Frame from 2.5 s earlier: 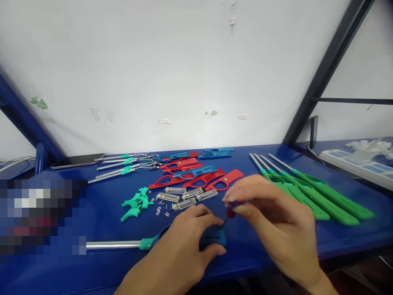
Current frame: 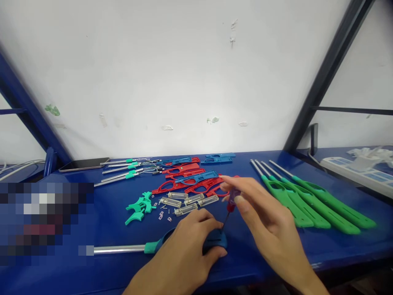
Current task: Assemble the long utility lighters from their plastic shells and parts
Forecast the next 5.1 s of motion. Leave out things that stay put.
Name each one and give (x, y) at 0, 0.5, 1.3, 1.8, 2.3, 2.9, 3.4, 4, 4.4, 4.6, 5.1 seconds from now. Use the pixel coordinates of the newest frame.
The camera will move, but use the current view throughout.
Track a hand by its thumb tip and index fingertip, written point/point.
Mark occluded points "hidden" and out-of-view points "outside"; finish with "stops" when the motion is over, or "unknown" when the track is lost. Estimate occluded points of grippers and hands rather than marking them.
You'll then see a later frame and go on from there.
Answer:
small red-handled screwdriver: (231, 206) (244, 211) (241, 219) (238, 213) stops
assembled blue utility lighter: (166, 240) (168, 240) (174, 234) (227, 235) (276, 197) (267, 197) stops
blue plastic shell half: (203, 176) (203, 176) (203, 176) (203, 176) (203, 176) (203, 176) (203, 176) (195, 176) (193, 181) (190, 231) (180, 265)
left hand: (224, 253)/(227, 228) (225, 252)/(229, 226) (228, 252)/(242, 247) unknown
right hand: (233, 200)/(221, 183) (242, 197)/(242, 187) (243, 229)/(236, 232) (260, 240)/(239, 235) (270, 204)/(272, 184) (261, 201)/(265, 191) (222, 181)/(208, 177) (210, 178)/(199, 169) (208, 185)/(196, 174) (220, 233)/(205, 214) (200, 274)/(190, 250)

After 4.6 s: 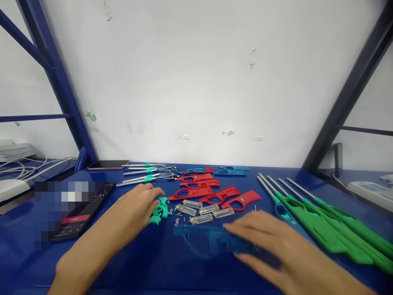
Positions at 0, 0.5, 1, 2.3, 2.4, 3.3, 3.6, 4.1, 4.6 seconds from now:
blue plastic shell half: (215, 239) (203, 272) (206, 272) (211, 271) (211, 270) (207, 268) stops
metal nozzle tube with green collar and wires: (149, 179) (149, 177) (148, 177) (158, 248) (160, 266) (154, 264) (154, 264) (155, 265) (159, 261)
left hand: (156, 199)/(163, 199) (149, 189)/(148, 182) (148, 184)/(147, 176) unknown
right hand: (239, 248)/(223, 225) (217, 289)/(207, 261) (216, 287)/(208, 261) (225, 279)/(216, 230) (225, 279)/(215, 231) (224, 285)/(210, 241) (223, 288)/(210, 243) (224, 287)/(211, 244) (223, 287)/(210, 246)

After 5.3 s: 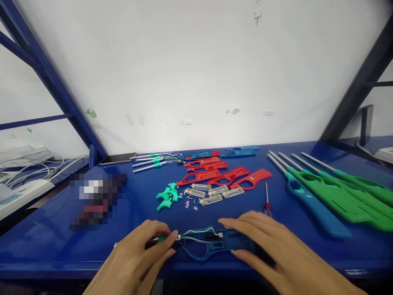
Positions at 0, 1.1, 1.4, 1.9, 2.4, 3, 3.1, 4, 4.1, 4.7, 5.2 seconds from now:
blue plastic shell half: (218, 243) (218, 243) (219, 244) (221, 244) (224, 244) stops
metal nozzle tube with green collar and wires: (163, 239) (164, 240) (162, 240) (148, 241) (151, 240) (155, 240) (157, 240) (154, 243) (154, 242) stops
left hand: (167, 251)/(179, 239) (170, 247)/(181, 236) (169, 248)/(179, 235) (200, 234)/(213, 221) (209, 225)/(218, 234) (207, 228)/(219, 240) (207, 229)/(219, 241) (202, 228)/(219, 237) (201, 229)/(219, 235) (209, 235)/(219, 239) (207, 239)/(219, 236)
right hand: (238, 259)/(221, 225) (235, 251)/(220, 234) (236, 252)/(220, 235) (235, 252)/(219, 231) (234, 253)/(217, 231) (236, 253)/(217, 232) (235, 252)/(218, 233) (234, 251)/(220, 239) (234, 250)/(220, 239) (235, 250)/(218, 238) (236, 251)/(222, 242)

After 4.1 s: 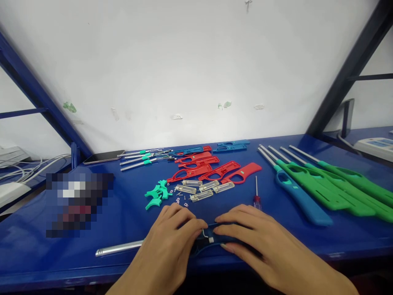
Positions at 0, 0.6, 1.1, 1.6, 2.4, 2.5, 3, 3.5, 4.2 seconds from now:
blue plastic shell half: (216, 241) (216, 240) (216, 239) (216, 239) (200, 244) (200, 244) (201, 241) (202, 242) (204, 249)
metal nozzle tube with green collar and wires: (141, 243) (139, 243) (138, 244) (136, 244) (151, 242) stops
green plastic trigger: (154, 202) (154, 202) (154, 202) (154, 202) (155, 203) (156, 202) (184, 232) (192, 235) (199, 241)
left hand: (190, 226)/(209, 231) (198, 232)/(209, 235) (196, 236)/(208, 233) (194, 233)/(207, 227) (151, 202)/(152, 204) (149, 202)/(152, 205) (169, 222)/(183, 228) (174, 227)/(189, 235) (180, 232)/(192, 241)
right hand: (224, 245)/(210, 236) (224, 245)/(208, 234) (225, 246)/(211, 239) (225, 246)/(208, 235) (204, 242)/(203, 239) (205, 237)/(205, 240) (207, 235)/(206, 236) (209, 233)/(208, 234) (211, 236)/(213, 242)

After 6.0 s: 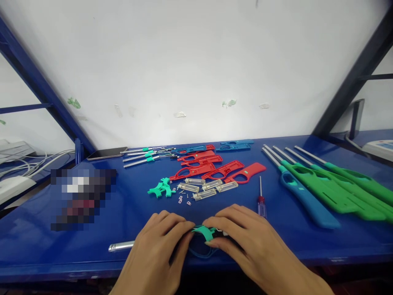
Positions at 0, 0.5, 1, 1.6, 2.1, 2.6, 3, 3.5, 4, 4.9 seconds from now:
blue plastic shell half: (208, 250) (207, 250) (206, 251) (208, 251) (209, 252) (223, 237) (222, 237) (220, 247) (219, 247) (220, 241)
metal nozzle tube with green collar and wires: (131, 244) (134, 245) (142, 243) (135, 242) (134, 242) (135, 242) (138, 241) (139, 242) (144, 242) (158, 245)
green plastic trigger: (204, 234) (204, 232) (204, 234) (205, 235) (207, 237) (207, 239) (209, 243) (209, 242) (209, 243) (202, 241)
left hand: (184, 229)/(197, 229) (181, 230)/(202, 217) (184, 233)/(201, 221) (185, 226)/(201, 228) (189, 231)/(203, 234) (177, 234)/(201, 233) (193, 242)/(206, 229) (199, 248)/(207, 233) (200, 256)/(206, 233) (168, 197)/(174, 200)
right hand: (211, 238)/(202, 228) (212, 238)/(203, 227) (212, 240)/(202, 230) (214, 238)/(206, 230) (214, 241)/(207, 235) (223, 238)/(214, 229) (229, 244)/(223, 249) (229, 248)/(222, 250) (229, 249)/(221, 250) (219, 205)/(206, 200)

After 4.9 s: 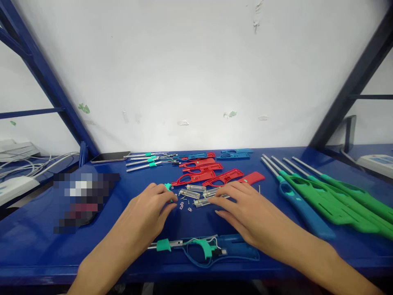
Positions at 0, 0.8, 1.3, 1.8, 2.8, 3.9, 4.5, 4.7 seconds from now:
clear fuel tank: (206, 201) (209, 185) (212, 184) (214, 180) (212, 185) (239, 205) (239, 224) (234, 225)
tiny pale valve lever: (177, 202) (186, 186) (193, 179) (196, 182) (198, 188) (224, 204) (225, 226) (220, 225)
left hand: (171, 202)/(175, 205) (182, 187)/(185, 194) (188, 177)/(203, 178) (195, 181)/(198, 184) (200, 183)/(169, 195) (208, 221)/(212, 219) (207, 229)/(211, 238) (206, 228)/(212, 235)
right hand: (220, 212)/(208, 206) (215, 190)/(210, 188) (209, 188)/(204, 186) (212, 182)/(205, 182) (224, 181)/(209, 191) (240, 208)/(239, 213) (243, 226)/(244, 235) (238, 226)/(243, 237)

